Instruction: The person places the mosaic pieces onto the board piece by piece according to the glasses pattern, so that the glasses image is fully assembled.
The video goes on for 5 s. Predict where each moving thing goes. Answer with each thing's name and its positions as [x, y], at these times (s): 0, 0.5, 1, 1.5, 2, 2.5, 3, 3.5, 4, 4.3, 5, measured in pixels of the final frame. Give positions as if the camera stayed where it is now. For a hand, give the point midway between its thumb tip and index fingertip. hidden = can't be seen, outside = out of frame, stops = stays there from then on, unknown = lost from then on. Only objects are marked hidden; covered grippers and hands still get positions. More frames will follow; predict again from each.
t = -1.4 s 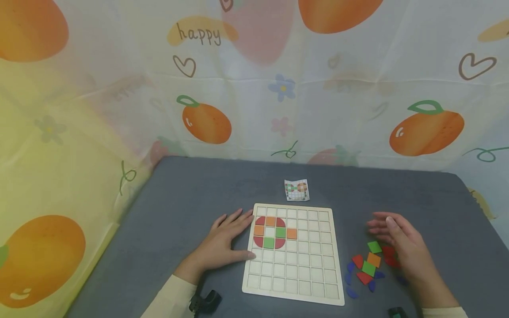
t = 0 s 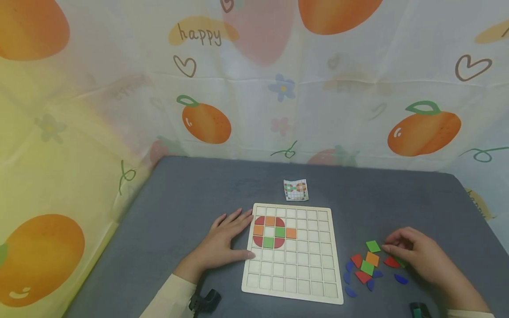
red quarter-circle tile: [387, 249] [391, 242] [391, 236] [368, 232] [332, 231] [313, 222] [302, 224] stops
right hand: [377, 244] [382, 242] [375, 234] [353, 232] [327, 229] [308, 219] [300, 220] [299, 220] [297, 218] [300, 212] [324, 209]

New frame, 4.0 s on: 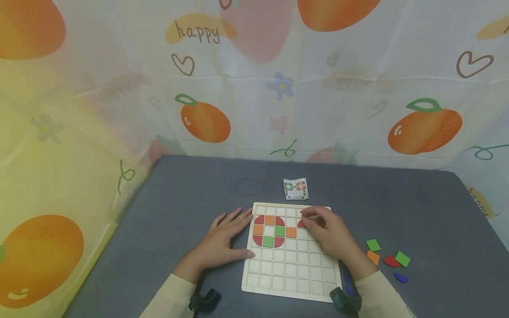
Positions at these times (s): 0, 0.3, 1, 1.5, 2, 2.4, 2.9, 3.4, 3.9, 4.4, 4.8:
green square tile: [373, 246] [373, 246] [373, 246] [373, 246] [373, 246] [373, 246] [374, 243] [374, 239] [356, 236] [336, 227] [319, 223]
right hand: [297, 217] [300, 211] [324, 208] [353, 213] [374, 220] [366, 236] [364, 242] [364, 236] [350, 232] [330, 223] [316, 218]

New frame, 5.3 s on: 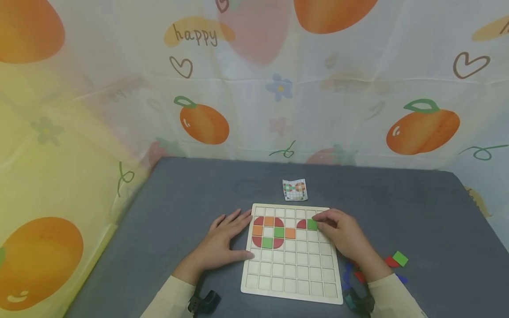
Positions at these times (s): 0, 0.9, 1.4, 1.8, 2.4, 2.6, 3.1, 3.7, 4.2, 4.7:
green square tile: [400, 259] [400, 259] [400, 259] [400, 259] [400, 259] [400, 259] [400, 258] [404, 249] [376, 245] [344, 240]
right hand: [309, 220] [320, 207] [346, 211] [368, 217] [400, 228] [392, 236] [388, 252] [386, 245] [363, 241] [337, 236]

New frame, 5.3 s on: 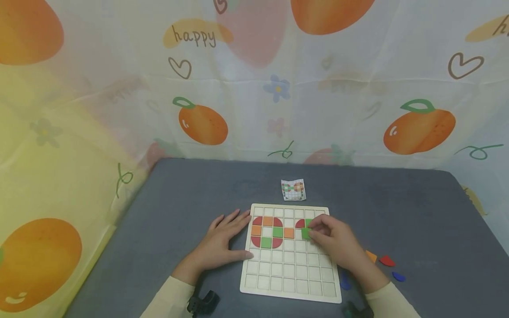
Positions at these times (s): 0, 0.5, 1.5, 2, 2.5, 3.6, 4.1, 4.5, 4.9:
red quarter-circle tile: [354, 259] [354, 259] [354, 259] [354, 259] [354, 259] [354, 252] [359, 240] [360, 230] [351, 228]
right hand: [303, 230] [298, 229] [304, 217] [338, 213] [360, 218] [343, 251] [346, 241] [350, 227] [341, 228]

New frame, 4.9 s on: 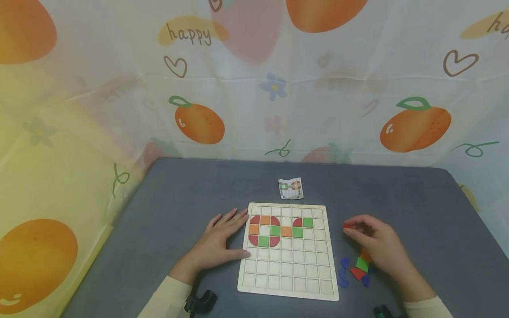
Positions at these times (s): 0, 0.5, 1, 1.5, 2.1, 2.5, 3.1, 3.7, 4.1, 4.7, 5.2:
red quarter-circle tile: [348, 226] [326, 223] [318, 223] stops
orange square tile: [365, 255] [365, 255] [365, 255] [365, 255] [365, 255] [365, 255] [365, 255] [367, 254] [366, 248] [352, 239] [330, 233]
right hand: [338, 226] [321, 221] [314, 220] [315, 216] [335, 206] [355, 209] [367, 227] [356, 249] [356, 246] [345, 235] [326, 229]

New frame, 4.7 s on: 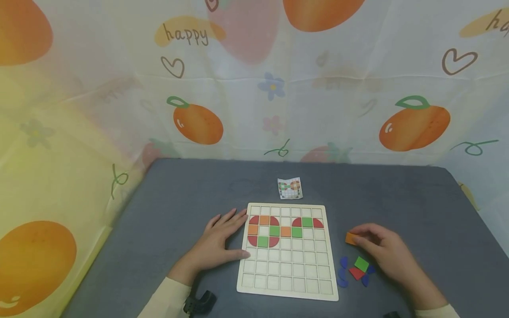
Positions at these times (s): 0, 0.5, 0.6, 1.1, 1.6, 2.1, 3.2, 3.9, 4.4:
orange square tile: [352, 238] [329, 233] [325, 232] [320, 233] stops
red quarter-circle tile: [384, 257] [384, 257] [384, 257] [384, 257] [384, 257] [384, 257] [384, 257] [384, 254] [378, 245]
right hand: [345, 235] [325, 229] [321, 228] [316, 226] [317, 224] [339, 214] [369, 238] [378, 253] [368, 245]

